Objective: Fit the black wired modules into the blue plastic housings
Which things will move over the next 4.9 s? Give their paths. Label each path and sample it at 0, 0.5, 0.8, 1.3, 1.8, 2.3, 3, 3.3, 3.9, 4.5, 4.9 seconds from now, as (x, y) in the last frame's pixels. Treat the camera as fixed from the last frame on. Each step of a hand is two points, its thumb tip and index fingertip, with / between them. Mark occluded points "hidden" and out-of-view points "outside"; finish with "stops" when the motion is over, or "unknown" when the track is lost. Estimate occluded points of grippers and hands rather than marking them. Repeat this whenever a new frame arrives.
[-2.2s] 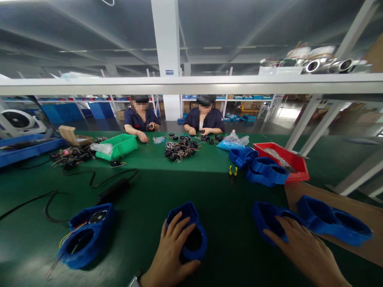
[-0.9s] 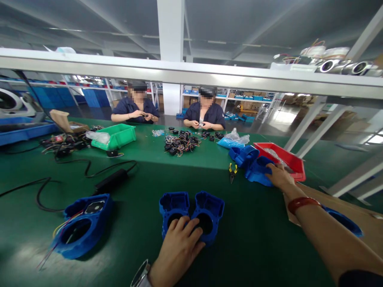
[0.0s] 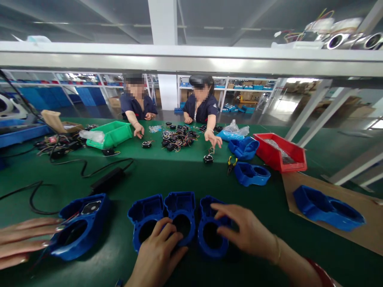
blue plastic housing: (146, 221) (144, 233) (144, 233) (144, 233) (144, 233) (144, 233) (144, 233) (139, 249) (139, 241) (80, 247) (80, 247)
blue plastic housing: (181, 217) (180, 217) (185, 224) (186, 230) stops
blue plastic housing: (252, 174) (250, 193) (264, 229) (239, 219) (239, 219) (239, 219) (239, 219) (239, 219) (239, 219) (239, 219) hidden
black wired module: (147, 144) (147, 144) (147, 144) (147, 144) (155, 177) (146, 186) (135, 227) (138, 225) (141, 223) (116, 222) (100, 222)
black wired module: (208, 159) (208, 159) (208, 159) (208, 159) (208, 159) (208, 159) (208, 159) (208, 159) (196, 166) (182, 174) (180, 176)
left hand: (181, 243)/(183, 237) (181, 244)/(185, 237) (185, 257)/(189, 247) (170, 244)/(178, 223) (155, 181)/(156, 168) (128, 201)/(137, 204) (134, 277)/(139, 281) (142, 266)/(144, 267) (157, 272)/(152, 224) (134, 222)/(133, 190) (168, 181)/(169, 178)
right hand: (221, 220)/(214, 199) (252, 211)/(249, 190) (251, 223)/(247, 211) (193, 181)/(196, 176) (158, 183)/(157, 173) (159, 188)/(154, 178) (155, 225)/(144, 221) (156, 225)/(148, 222) (187, 173)/(186, 172) (188, 181)/(183, 181) (184, 180)/(179, 178)

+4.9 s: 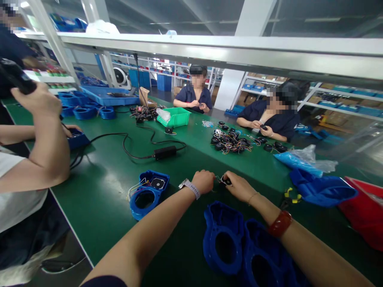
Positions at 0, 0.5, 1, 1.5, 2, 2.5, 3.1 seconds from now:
blue plastic housing: (224, 238) (224, 238) (224, 238) (225, 236) (225, 235) (173, 214) (140, 179)
blue plastic housing: (263, 257) (263, 257) (263, 257) (263, 257) (263, 257) (247, 251) (191, 200)
black wired module: (226, 180) (241, 206) (230, 217) (230, 218) (230, 218) (180, 204) (147, 170)
left hand: (215, 179)/(215, 177) (227, 213)/(224, 217) (228, 275)/(222, 270) (231, 275)/(224, 269) outside/(248, 228) (177, 249)/(188, 212) (135, 193)/(147, 173)
right hand: (229, 186)/(224, 181) (244, 211)/(237, 201) (239, 225)/(226, 213) (236, 225)/(226, 214) (238, 235)/(226, 222) (251, 269)/(238, 221) (185, 198)/(186, 175)

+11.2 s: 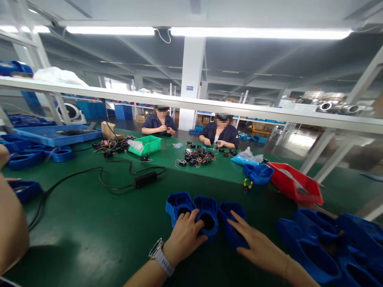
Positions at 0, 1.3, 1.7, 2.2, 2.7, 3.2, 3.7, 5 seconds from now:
blue plastic housing: (180, 209) (181, 210) (181, 210) (181, 210) (181, 210) (181, 210) (182, 209) (115, 204)
blue plastic housing: (206, 217) hidden (209, 221) (209, 221) (209, 221) (209, 221) (209, 221) (185, 202)
blue plastic housing: (233, 224) hidden (229, 216) stops
black wired module: hidden (183, 164) (179, 170) (182, 194) (182, 198) (181, 199) hidden (118, 194)
left hand: (204, 237)/(203, 227) (174, 180)/(175, 178) (175, 171)/(173, 169) (165, 202)/(161, 209) (175, 218)/(177, 216) (176, 217)/(178, 217) (197, 222)/(186, 194) (183, 198)/(181, 188)
right hand: (241, 250)/(228, 220) (179, 163)/(180, 162) (180, 170)/(177, 168) (183, 196)/(177, 194) (184, 201)/(176, 200) (185, 201)/(177, 199) (185, 209)/(180, 203) unknown

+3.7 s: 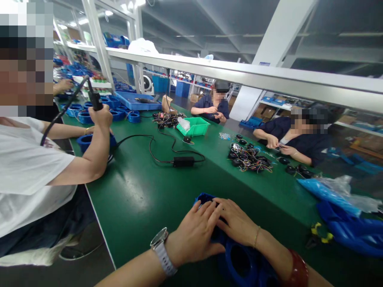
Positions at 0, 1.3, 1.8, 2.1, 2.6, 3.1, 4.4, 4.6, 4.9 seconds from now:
blue plastic housing: (211, 219) (151, 177) stops
blue plastic housing: (241, 257) (217, 216) (221, 213) (224, 211) (227, 218) (224, 229) stops
black wired module: hidden hidden hidden (234, 157) (236, 179) (234, 187) (229, 221) (227, 219) (227, 215)
left hand: (225, 251)/(221, 207) (216, 211)/(216, 194) unknown

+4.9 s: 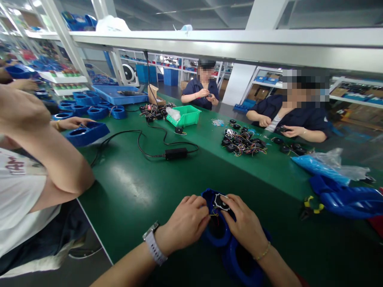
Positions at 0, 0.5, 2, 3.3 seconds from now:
black wired module: (221, 203) (221, 202) (175, 178) (175, 178)
black wired module: hidden (285, 168) (271, 170) (285, 254)
left hand: (209, 214)/(205, 218) (212, 220)/(213, 225) (216, 192)/(223, 169) (253, 265)/(247, 266)
right hand: (225, 208)/(220, 198) (225, 207)/(219, 198) (258, 174)/(259, 168) (267, 253)/(259, 239)

